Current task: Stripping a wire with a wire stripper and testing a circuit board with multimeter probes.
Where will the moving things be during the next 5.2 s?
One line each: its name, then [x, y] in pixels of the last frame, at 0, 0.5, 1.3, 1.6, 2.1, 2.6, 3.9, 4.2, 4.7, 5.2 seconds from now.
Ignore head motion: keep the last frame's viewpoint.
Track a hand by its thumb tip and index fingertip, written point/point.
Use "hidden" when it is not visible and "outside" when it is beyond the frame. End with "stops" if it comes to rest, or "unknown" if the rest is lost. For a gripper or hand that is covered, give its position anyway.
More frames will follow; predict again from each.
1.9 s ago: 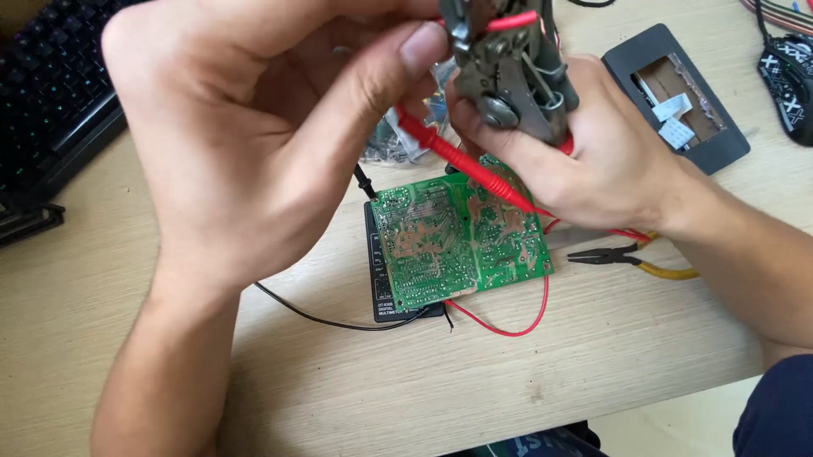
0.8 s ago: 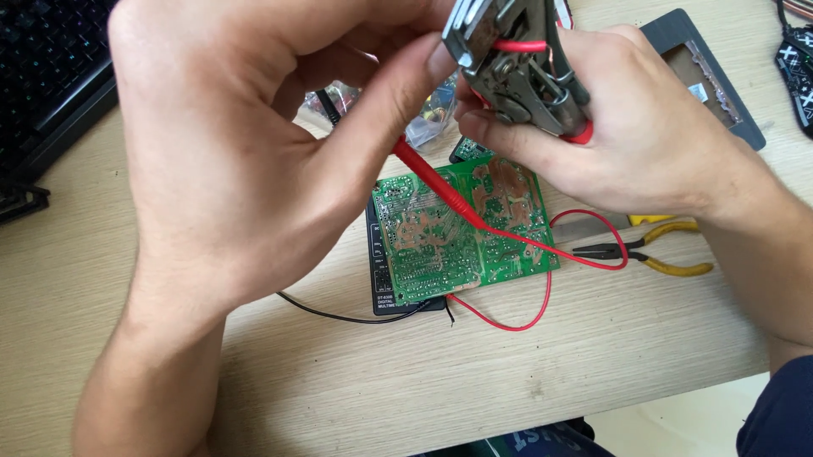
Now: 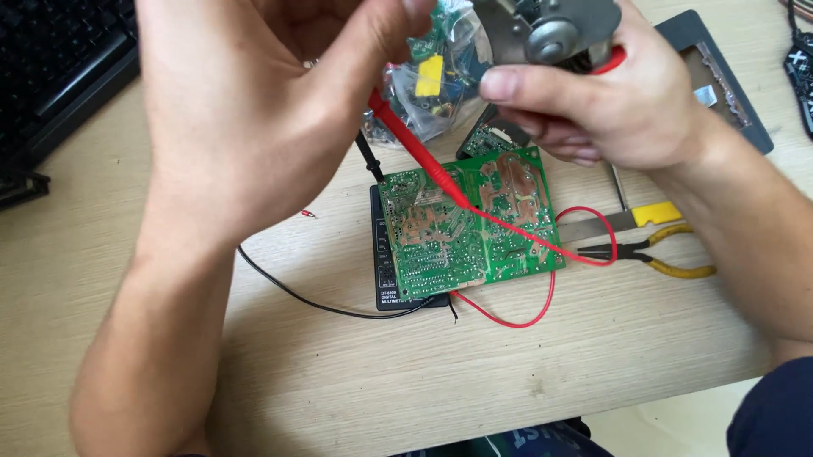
wire stripper with red handles: [553, 36] [539, 38] [609, 52] [612, 40] [604, 33] outside [534, 51] stops
red multimeter probe: [419, 152] [408, 164] [383, 164] [412, 148] [413, 166] [397, 172] [454, 181] [451, 173] [462, 181] [466, 187]
short red wire: hidden hidden [334, 16] [353, 22] [394, 36] [365, 21] [420, 47] [410, 48] [418, 56] [423, 58]
left hand: outside/[387, 18] [404, 4]/[367, 45] [332, 45]/[323, 75] [356, 11]/[369, 35] [475, 31]/[451, 82] [453, 15]/[408, 83] [501, 56]/[474, 106] [494, 49]/[462, 105] [508, 62]/[470, 116] [512, 65]/[466, 123]
right hand: [483, 77]/[541, 117] [488, 83]/[527, 123] [550, 7]/[593, 62] [556, 11]/[574, 66] [543, 90]/[570, 132] outside/[612, 6] [572, 9]/outside [579, 9]/[586, 6] [571, 67]/[569, 4] outside/[582, 49]

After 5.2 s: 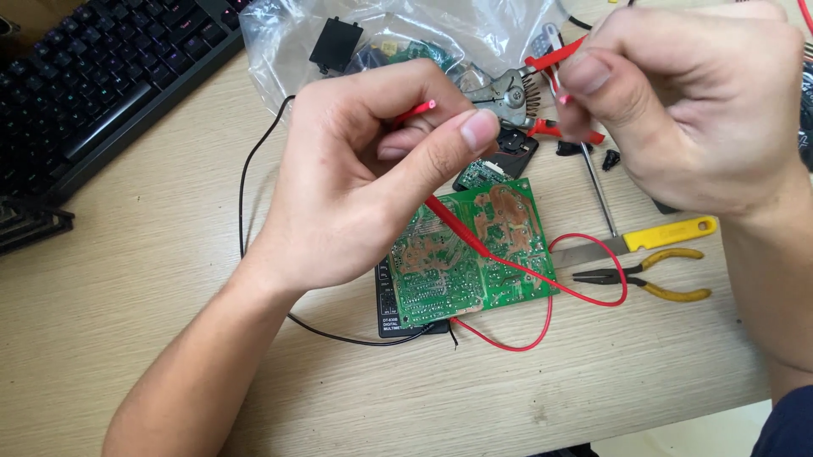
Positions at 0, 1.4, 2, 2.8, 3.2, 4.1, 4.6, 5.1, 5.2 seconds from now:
short red wire: [415, 110] [409, 104] [398, 93] [408, 95] [403, 91] [395, 88] [402, 93] stops
left hand: [490, 120]/[454, 167] [489, 110]/[454, 160] [479, 100]/[467, 143] [491, 103]/[460, 150] [484, 99]/[466, 141] [476, 95]/[455, 142] [481, 100]/[460, 144] stops
right hand: [571, 57]/[558, 97] [594, 45]/[582, 84] [545, 108]/[557, 67] [611, 34]/[567, 31] [598, 24]/[566, 52] [607, 57]/[575, 54] [619, 26]/[630, 93] [610, 38]/[574, 94] [626, 38]/[574, 89]

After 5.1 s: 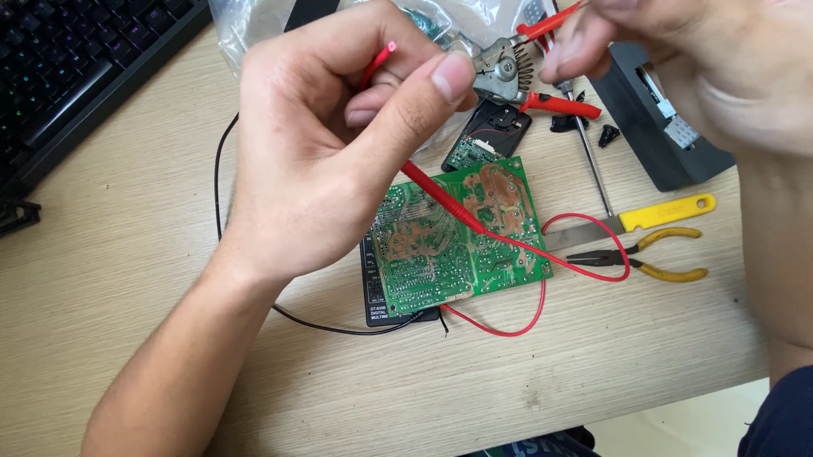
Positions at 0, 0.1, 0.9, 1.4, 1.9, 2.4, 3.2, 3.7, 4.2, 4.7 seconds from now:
red multimeter probe: [441, 196] [441, 195] [441, 196] [440, 198] [437, 196] [440, 198] [438, 197] [440, 196] [431, 192] [405, 158]
short red wire: [377, 61] [379, 62] [378, 61] [379, 64] [368, 57] [376, 63] [374, 62] [373, 60] [357, 51] [323, 26]
left hand: [466, 65]/[448, 116] [467, 63]/[448, 116] [467, 65]/[443, 119] [466, 66]/[445, 122] [460, 59]/[444, 115] [462, 64]/[443, 122] [462, 65]/[443, 121] [461, 62]/[446, 118] [442, 52]/[436, 102] [401, 9]/[407, 65]
right hand: outside/[572, 63] outside/[571, 57] outside/[644, 89] outside/[587, 54] outside/[606, 45] outside/[595, 62] outside/[638, 72] [586, 19]/[574, 55] unknown

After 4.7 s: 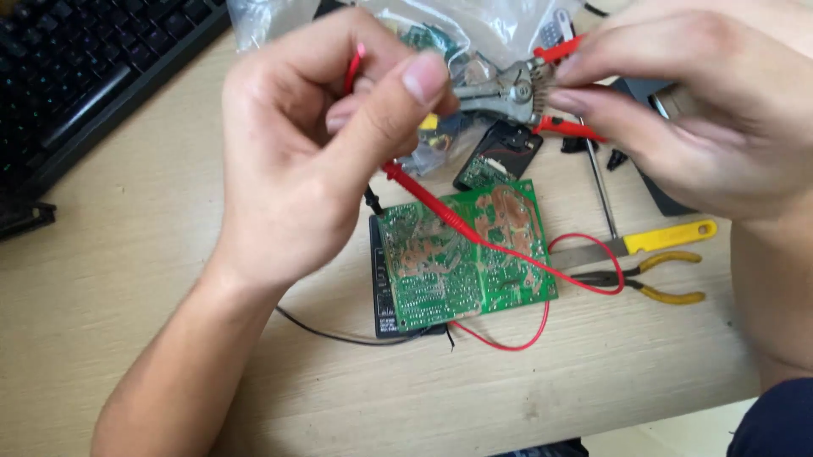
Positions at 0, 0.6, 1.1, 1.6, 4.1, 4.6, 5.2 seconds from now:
wire stripper with red handles: [522, 91] [522, 91] [522, 91] [522, 91] [522, 91] [527, 27] [525, 65]
red multimeter probe: [432, 203] [455, 186] [455, 189] [455, 192] [492, 183] [479, 182] [498, 182]
short red wire: [354, 67] [376, 94] [391, 94] [394, 78] hidden hidden [518, 79]
left hand: [438, 70]/[437, 114] [467, 79]/[447, 118] [474, 82]/[450, 128] [473, 76]/[457, 122] outside/[221, 49] [352, 2]/outside [412, 55]/[420, 22]
right hand: [557, 100]/[577, 67] [641, 88]/[626, 55] [635, 18]/[631, 69] [634, 41]/[592, 65] [561, 108]/[577, 49] [562, 70]/[594, 28] [550, 156]/[507, 101]

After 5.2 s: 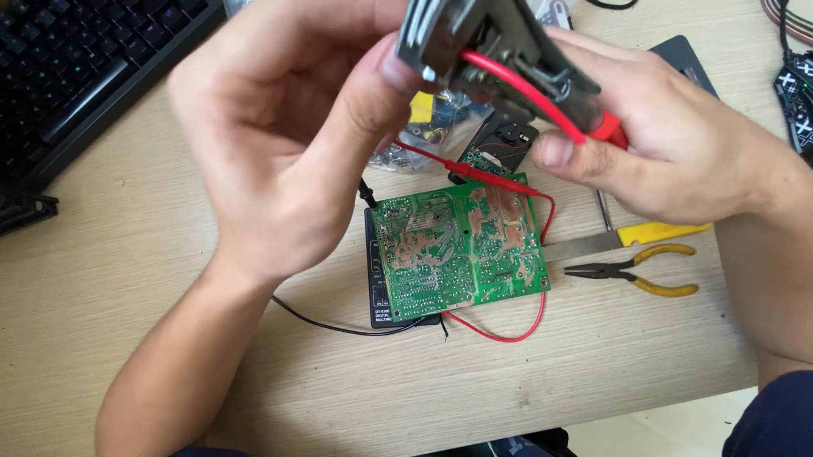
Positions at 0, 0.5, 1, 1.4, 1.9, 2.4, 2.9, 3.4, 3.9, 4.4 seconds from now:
wire stripper with red handles: [514, 66] [508, 71] [539, 49] [623, 50] [673, 68] [584, 43] [529, 80] [521, 86] [539, 75] [510, 51]
red multimeter probe: [489, 179] [470, 180] [468, 184] [468, 179] [484, 184] [454, 173] [448, 163] [450, 165] [441, 155] [445, 166]
short red wire: [508, 79] [500, 69] [414, 29] [474, 54] [511, 80] [508, 68] [503, 53] [517, 49] [549, 51] [437, 43]
left hand: [404, 56]/[413, 22] [402, 59]/[410, 41] [404, 41]/[397, 23] [425, 62]/[463, 41] [498, 97]/[503, 74] [434, 42]/[437, 55] [432, 46]/[436, 54] [423, 65]/[431, 49] [411, 51]/[416, 59] [417, 56]/[419, 50]
right hand: [542, 153]/[503, 96] [529, 149]/[500, 88] [564, 82]/[579, 114] [547, 97]/[536, 58] [549, 47]/[564, 46] [551, 45]/[513, 63] [515, 128]/[484, 125] [517, 136]/[482, 114] [526, 121]/[516, 95] [508, 97]/[534, 34]

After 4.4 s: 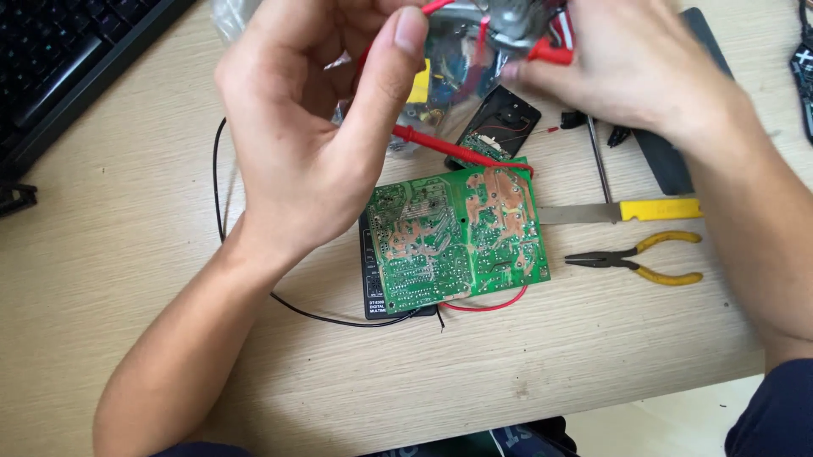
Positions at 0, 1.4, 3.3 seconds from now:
red multimeter probe: [445, 147] [487, 153] hidden
short red wire: [436, 6] [487, 66] hidden
left hand: [413, 21]/[416, 15] [476, 79]/[467, 82] [378, 181]/[361, 177]
right hand: [512, 74]/[541, 4] [521, 61]/[539, 12] [450, 166]/[457, 144]

